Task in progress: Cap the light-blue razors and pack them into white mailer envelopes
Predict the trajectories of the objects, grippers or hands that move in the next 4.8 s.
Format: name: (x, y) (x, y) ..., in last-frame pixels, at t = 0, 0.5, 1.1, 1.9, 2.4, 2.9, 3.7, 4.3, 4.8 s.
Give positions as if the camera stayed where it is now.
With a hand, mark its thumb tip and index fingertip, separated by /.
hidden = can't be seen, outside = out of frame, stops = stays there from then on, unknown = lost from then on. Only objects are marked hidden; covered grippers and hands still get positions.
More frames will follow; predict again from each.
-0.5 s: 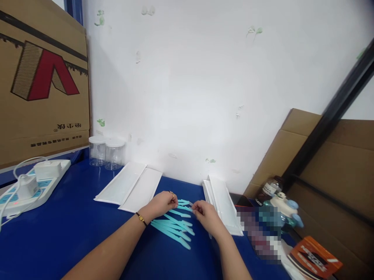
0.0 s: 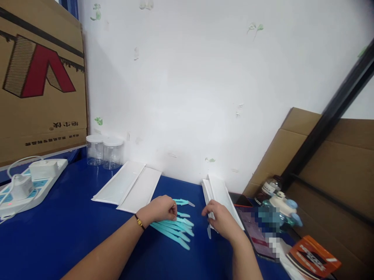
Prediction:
bunch of light-blue razors: (175, 229) (175, 229) (175, 229) (175, 229) (175, 229) (175, 229) (175, 229) (180, 224) (185, 216)
light-blue razor: (179, 203) (178, 204) (179, 201) (183, 202) (180, 212) (179, 209) (179, 209) hidden hidden
clear razor cap: (209, 232) (197, 223) (198, 207) (194, 204) (189, 213) (189, 213) hidden hidden hidden
left hand: (175, 216)/(175, 217) (172, 203)/(172, 204) (173, 196)/(171, 201) (176, 198)/(175, 203) (172, 206)/(172, 211) (172, 200)/(172, 201) (177, 201)/(176, 202) (169, 242)/(182, 204) (175, 220)/(179, 215)
right hand: (212, 221)/(202, 218) (203, 222)/(197, 220) (199, 201)/(201, 208) (196, 205)/(195, 203) (198, 202)/(196, 198) (196, 204)/(194, 206) (190, 206)/(191, 205) (193, 207)/(190, 205) (198, 197)/(196, 196)

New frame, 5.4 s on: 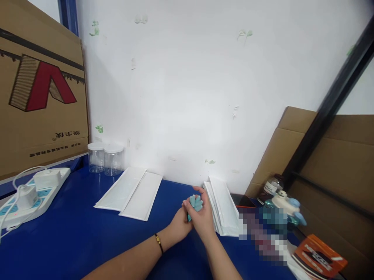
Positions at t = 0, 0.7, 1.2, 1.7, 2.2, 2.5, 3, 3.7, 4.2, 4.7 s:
white bubble mailer envelope: (142, 195) (143, 194) (153, 200) (175, 214) (174, 220) (169, 228) (169, 222) (169, 226) (161, 228) (177, 214)
bunch of light-blue razors: (195, 205) (194, 209) (206, 213) (213, 207) (211, 207) (204, 209) (227, 188) (193, 169) (189, 182) hidden
left hand: (200, 218)/(201, 201) (156, 199)/(156, 182) (158, 202)/(160, 184) (169, 211)/(183, 200) (176, 214)/(188, 205) (181, 210)/(194, 222) (177, 216)/(192, 206) (168, 235)/(190, 206) (165, 225)/(184, 204) (177, 200)/(187, 194)
right hand: (186, 202)/(193, 188) (187, 204)/(187, 206) (199, 197)/(197, 198) (203, 197)/(204, 189) (200, 200)/(201, 204) (195, 211)/(196, 215) (216, 176)/(213, 179) (187, 153)/(182, 162) (171, 186)/(172, 183) (196, 173)/(192, 170)

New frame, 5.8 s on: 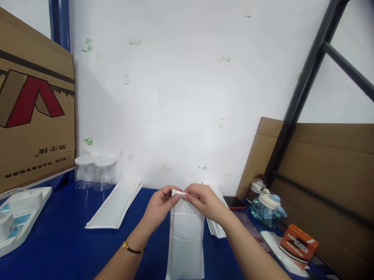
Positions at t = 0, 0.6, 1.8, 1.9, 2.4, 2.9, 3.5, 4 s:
white bubble mailer envelope: (187, 237) (184, 240) (219, 207) stops
white bubble mailer envelope: (114, 203) (114, 203) (119, 202) (117, 203) (128, 198) (168, 202) (183, 191) (172, 182)
bunch of light-blue razors: hidden hidden hidden hidden hidden hidden (199, 219) (192, 216)
left hand: (176, 192)/(180, 192) (180, 197)/(178, 204) (136, 202)/(121, 191) (132, 203)/(121, 191) (136, 192)/(133, 182) unknown
right hand: (184, 195)/(183, 201) (197, 197)/(199, 201) (214, 196)/(216, 190) (215, 194)/(220, 189) (212, 191)/(212, 182) (200, 195)/(194, 196) (191, 203)/(184, 206) (191, 202)/(192, 213)

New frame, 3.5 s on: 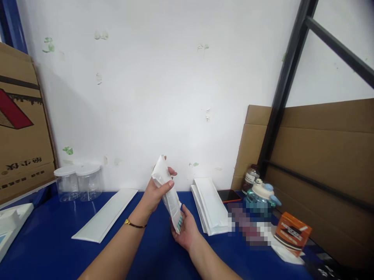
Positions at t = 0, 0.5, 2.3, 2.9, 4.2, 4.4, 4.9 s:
white bubble mailer envelope: (168, 193) (145, 188) (127, 213) stops
bunch of light-blue razors: (179, 223) (180, 219) (167, 240) stops
light-blue razor: hidden hidden (164, 220) (166, 222) (168, 208) stops
light-blue razor: hidden hidden hidden hidden (171, 220) (171, 219) (167, 211)
left hand: (172, 181)/(163, 159) (140, 176)/(134, 157) (111, 209)/(113, 208) (159, 214)/(162, 207) (169, 215)/(170, 211) (170, 217)/(169, 220) (163, 214)/(163, 210)
right hand: (181, 203)/(174, 208) (182, 203)/(182, 213) (178, 224)/(177, 223) (179, 220)/(177, 220) (181, 220)/(181, 219) (181, 219)/(181, 219) (186, 216)/(183, 215)

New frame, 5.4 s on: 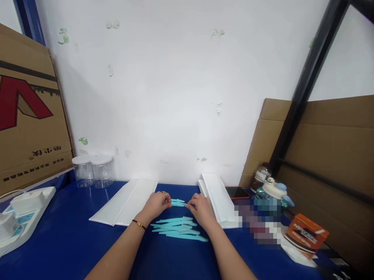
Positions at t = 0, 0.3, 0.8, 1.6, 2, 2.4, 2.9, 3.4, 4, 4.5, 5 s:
light-blue razor: (174, 220) (174, 220) (178, 212) (176, 206) (176, 206) hidden hidden hidden hidden hidden hidden
light-blue razor: hidden hidden hidden (179, 218) (174, 209) (177, 208) hidden hidden hidden hidden hidden
light-blue razor: hidden hidden hidden (173, 224) (173, 224) (173, 223) (174, 208) (177, 208) hidden hidden hidden
light-blue razor: hidden hidden hidden hidden hidden hidden (168, 228) (178, 223) (174, 207) (176, 207) hidden
light-blue razor: hidden hidden hidden hidden hidden hidden hidden hidden (169, 231) (176, 223) (174, 207)
left hand: (171, 205)/(170, 205) (171, 203)/(172, 201) (171, 211)/(172, 213) (174, 218)/(174, 218) (164, 208)/(166, 210) (172, 217)/(171, 214) (166, 209)/(167, 210) (174, 224)/(174, 223) (166, 207)/(167, 206) (173, 224)/(173, 223) (165, 207)/(168, 205)
right hand: (187, 205)/(187, 209) (188, 212)/(189, 212) (188, 213)/(189, 213) (194, 219)/(193, 222) (194, 211)/(194, 213) (185, 224)/(187, 222) (194, 212)/(193, 213) (187, 222)/(187, 224) (191, 212)/(192, 213) (185, 222)/(186, 223) (196, 213)/(194, 215)

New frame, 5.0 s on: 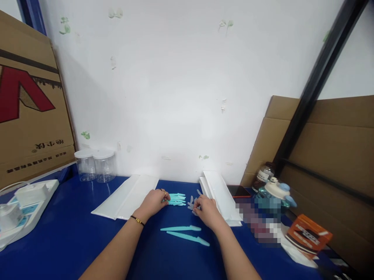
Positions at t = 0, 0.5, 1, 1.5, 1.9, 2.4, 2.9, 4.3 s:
bunch of light-blue razors: (175, 199) (175, 199) (175, 199) (175, 199) (175, 199) (172, 202) (176, 213) (172, 217)
light-blue razor: (180, 229) (181, 219) (173, 207) (175, 205) hidden hidden hidden hidden
light-blue razor: (189, 237) (189, 237) (189, 237) (181, 229) (181, 217) (173, 215) (175, 230) (169, 230)
clear razor cap: (205, 243) (205, 243) (205, 243) (193, 229) (194, 218) (197, 214) hidden hidden
clear razor cap: hidden hidden hidden hidden hidden hidden (196, 212) (195, 193)
left hand: (166, 203)/(169, 201) (177, 219)/(178, 220) (165, 204)/(167, 205) (181, 227)/(183, 227) (176, 221)/(175, 220) (175, 205)/(174, 190) (182, 221)/(179, 203) (177, 198)/(178, 199)
right hand: (197, 210)/(195, 212) (191, 220)/(191, 222) (197, 207)/(196, 208) (196, 233)/(195, 230) (197, 219)/(196, 218) (200, 203)/(196, 202) (201, 215)/(197, 213) (198, 193)/(197, 193)

